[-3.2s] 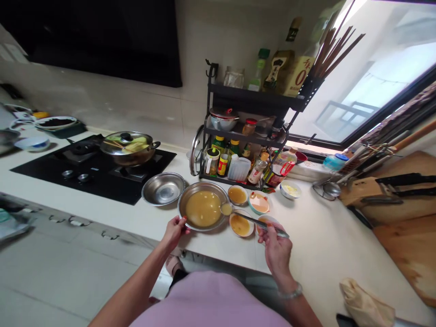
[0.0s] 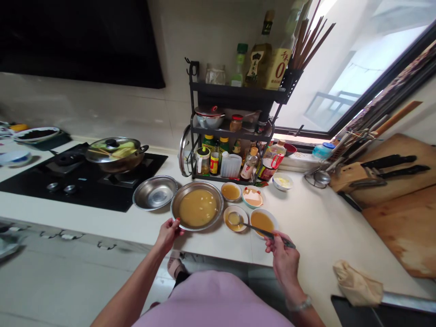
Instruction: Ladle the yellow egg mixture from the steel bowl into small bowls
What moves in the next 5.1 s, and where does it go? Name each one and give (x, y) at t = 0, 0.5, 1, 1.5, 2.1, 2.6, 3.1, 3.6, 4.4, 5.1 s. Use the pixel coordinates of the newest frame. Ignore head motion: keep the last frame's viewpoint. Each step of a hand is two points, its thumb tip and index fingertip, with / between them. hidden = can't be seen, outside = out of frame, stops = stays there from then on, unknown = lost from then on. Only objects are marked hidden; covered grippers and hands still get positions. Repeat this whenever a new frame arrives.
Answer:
steel ladle with dark handle: (258, 229) (247, 217) (232, 212) (252, 232) (260, 228) (240, 213) (241, 215) (251, 232) (254, 222) (250, 218)
left hand: (182, 218)/(177, 223) (182, 218)/(177, 223) (181, 218)/(177, 223) (182, 218)/(176, 223) (182, 218)/(177, 223) (182, 218)/(178, 223) (181, 218)/(177, 223) (182, 218)/(177, 223) (182, 218)/(177, 223) (180, 226)/(181, 235)
right hand: (274, 232)/(273, 232) (262, 219)/(261, 219) (245, 231)/(239, 226) (265, 238)/(262, 236) (275, 229)/(274, 230) (255, 216)/(254, 215) (251, 233)/(247, 226) (265, 236)/(262, 234) (270, 226)/(269, 225) (261, 234)/(256, 227)

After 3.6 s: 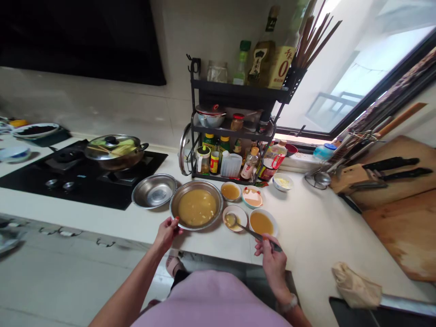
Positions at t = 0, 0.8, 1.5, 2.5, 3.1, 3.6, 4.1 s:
steel ladle with dark handle: (251, 233) (254, 222) (249, 219) (262, 241) (260, 236) (242, 215) (245, 217)
left hand: (181, 217)/(176, 222) (181, 217)/(176, 222) (179, 225)/(180, 234) (233, 222)/(227, 216) (227, 222)/(226, 219) (228, 225)/(227, 219) (225, 226)/(224, 220)
right hand: (264, 237)/(262, 235) (270, 227)/(269, 226) (261, 234)/(255, 228) (272, 257)/(264, 250) (281, 241)/(276, 239) (257, 217)/(254, 215) (262, 237)/(256, 230)

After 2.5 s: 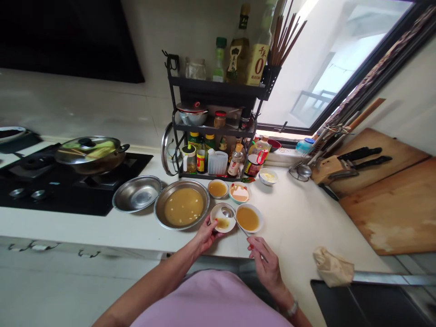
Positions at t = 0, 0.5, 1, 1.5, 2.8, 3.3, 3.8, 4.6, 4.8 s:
steel ladle with dark handle: (245, 233) (243, 229) (225, 210) (226, 211) (241, 223) (215, 209) (223, 204) (233, 196) (232, 195)
left hand: (219, 219)/(214, 213) (213, 218)/(213, 216) (213, 221)/(213, 216) (211, 223)/(211, 217) (211, 222)/(212, 219) (213, 220)/(214, 218) (215, 218)/(215, 214) (175, 231)/(178, 234) (160, 231)/(163, 231)
right hand: (254, 247)/(246, 241) (262, 232)/(258, 230) (238, 211)/(237, 209) (243, 229)/(236, 223) (258, 226)/(257, 225) (228, 209)/(227, 209) (231, 215)/(225, 210) (244, 195)/(243, 196) (242, 195)/(241, 195)

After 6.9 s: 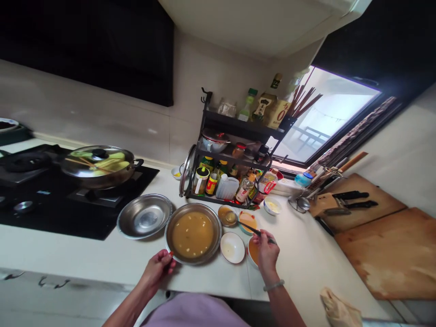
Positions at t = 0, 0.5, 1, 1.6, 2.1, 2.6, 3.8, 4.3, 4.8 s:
steel ladle with dark handle: (249, 227) (238, 233) (245, 226) (245, 224) (249, 225) hidden (248, 225) (241, 227) (241, 225)
right hand: (262, 231)/(261, 231) (252, 237)/(249, 235) (253, 237)/(247, 232) (255, 227)/(252, 226) (263, 228)/(261, 228) unknown

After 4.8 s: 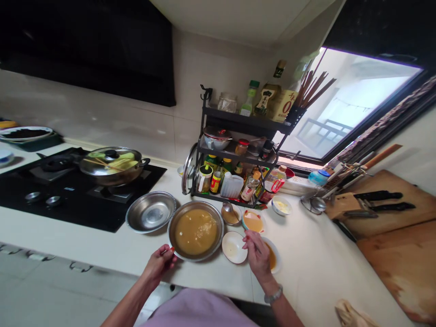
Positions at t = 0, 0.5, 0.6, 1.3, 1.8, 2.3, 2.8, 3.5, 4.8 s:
steel ladle with dark handle: (241, 224) (247, 225) (248, 225) (251, 226) (234, 231) (243, 227) (251, 225) stops
right hand: (249, 240)/(243, 234) (258, 228)/(256, 227) (260, 228)/(259, 227) (265, 229)/(264, 228) (246, 244)/(240, 238) (252, 229)/(248, 228) (265, 229)/(263, 228) stops

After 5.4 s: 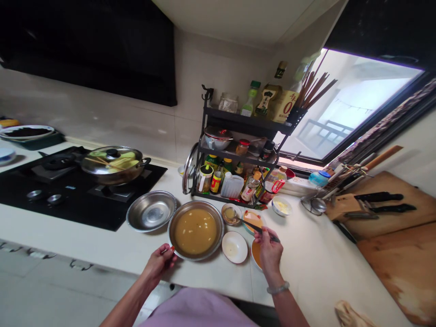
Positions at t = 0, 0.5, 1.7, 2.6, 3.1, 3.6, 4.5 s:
steel ladle with dark handle: (249, 224) (232, 230) (250, 225) (239, 225) (246, 226) (250, 226) (235, 230)
right hand: (265, 228)/(262, 228) (244, 246)/(238, 239) (264, 229)/(262, 228) (248, 240)/(243, 234) (254, 228)/(251, 227) (262, 229)/(261, 229) (246, 242)/(240, 236)

